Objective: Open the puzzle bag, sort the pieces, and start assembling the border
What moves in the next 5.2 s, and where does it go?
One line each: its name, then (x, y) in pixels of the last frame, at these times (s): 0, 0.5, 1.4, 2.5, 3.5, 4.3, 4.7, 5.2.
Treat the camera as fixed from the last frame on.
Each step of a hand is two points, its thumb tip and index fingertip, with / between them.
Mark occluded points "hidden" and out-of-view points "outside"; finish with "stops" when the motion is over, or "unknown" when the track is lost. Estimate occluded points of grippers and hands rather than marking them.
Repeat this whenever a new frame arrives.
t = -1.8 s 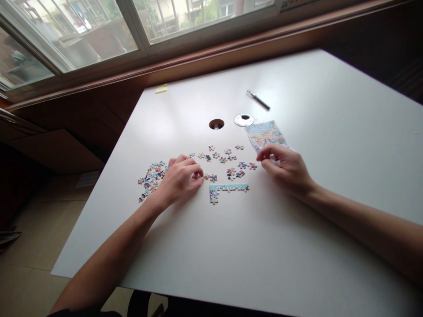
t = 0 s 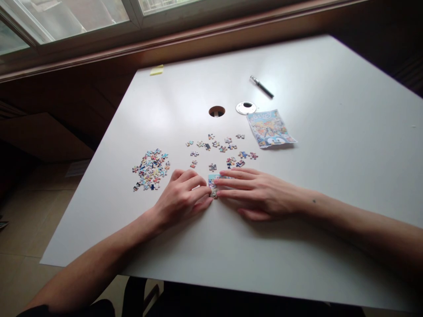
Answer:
left hand: (210, 196)/(209, 195) (211, 195)/(210, 194) (210, 196)/(209, 196) (209, 195)/(210, 196) (211, 195)/(214, 182) (211, 195)/(214, 187) stops
right hand: (241, 207)/(217, 195) (241, 206)/(217, 195) (241, 208)/(217, 196) (241, 208)/(218, 196) (242, 203)/(223, 195) (239, 199)/(229, 191) stops

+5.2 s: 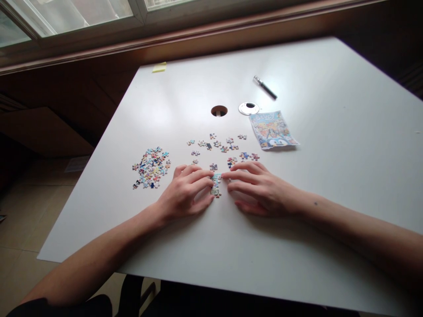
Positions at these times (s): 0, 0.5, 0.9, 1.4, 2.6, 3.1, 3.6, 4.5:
left hand: (211, 194)/(213, 189) (210, 195)/(212, 190) (211, 194)/(213, 189) (204, 189)/(203, 194) (195, 202)/(193, 199) stops
right hand: (239, 200)/(229, 193) (240, 199)/(229, 192) (242, 198)/(231, 192) (247, 180)/(247, 183) (262, 155)/(259, 147) (261, 158)/(256, 153) (263, 158)/(255, 154) (261, 152)/(252, 153)

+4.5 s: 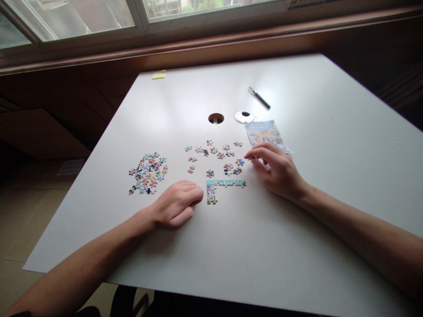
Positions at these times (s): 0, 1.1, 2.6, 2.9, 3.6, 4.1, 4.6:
right hand: (256, 160)/(247, 160) (252, 160)/(246, 161) (246, 167)/(247, 156) (247, 166)/(247, 157) (248, 163)/(243, 164) (250, 162)/(246, 164) (249, 165)/(251, 168)

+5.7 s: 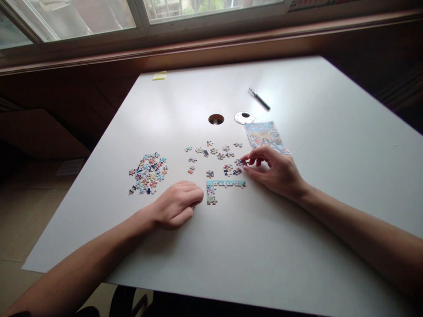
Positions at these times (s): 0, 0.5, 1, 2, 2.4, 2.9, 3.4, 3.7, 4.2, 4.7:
right hand: (246, 167)/(250, 161) (246, 167)/(249, 165) (246, 167)/(249, 159) (250, 167)/(249, 159) (250, 166)/(247, 162) (254, 164)/(248, 161) stops

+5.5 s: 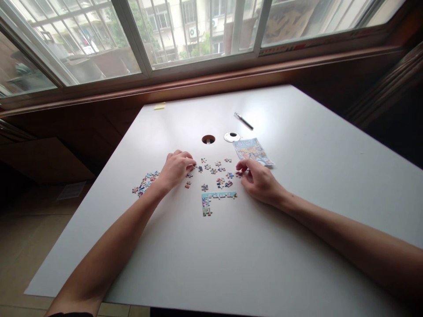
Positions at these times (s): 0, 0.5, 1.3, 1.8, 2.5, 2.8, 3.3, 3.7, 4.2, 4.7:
dark multicolored puzzle piece: (195, 166) (198, 175) (189, 174) (193, 172) (205, 179) stops
left hand: (194, 166)/(197, 168) (200, 177)/(198, 173) (194, 178)/(187, 177) (192, 172)/(192, 175) (189, 175)/(188, 179) (194, 199)/(195, 201) (193, 201)/(196, 205) (193, 201)/(196, 205) (194, 191)/(194, 195) (217, 163)/(218, 161)

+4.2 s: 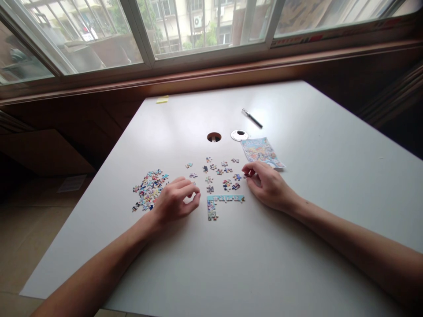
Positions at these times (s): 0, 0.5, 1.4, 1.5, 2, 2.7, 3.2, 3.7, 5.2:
pale multicolored puzzle piece: (225, 164) (225, 164) (224, 164) (222, 164) (214, 221) (213, 226) (216, 234) (221, 248) (230, 171)
left hand: (198, 194)/(198, 198) (223, 163)/(224, 161) (224, 164)/(224, 164) (224, 165)/(224, 164) (212, 224)/(216, 222) (207, 230)/(213, 231) (210, 241)/(216, 242) (217, 246)/(221, 248) (222, 173)/(227, 175)

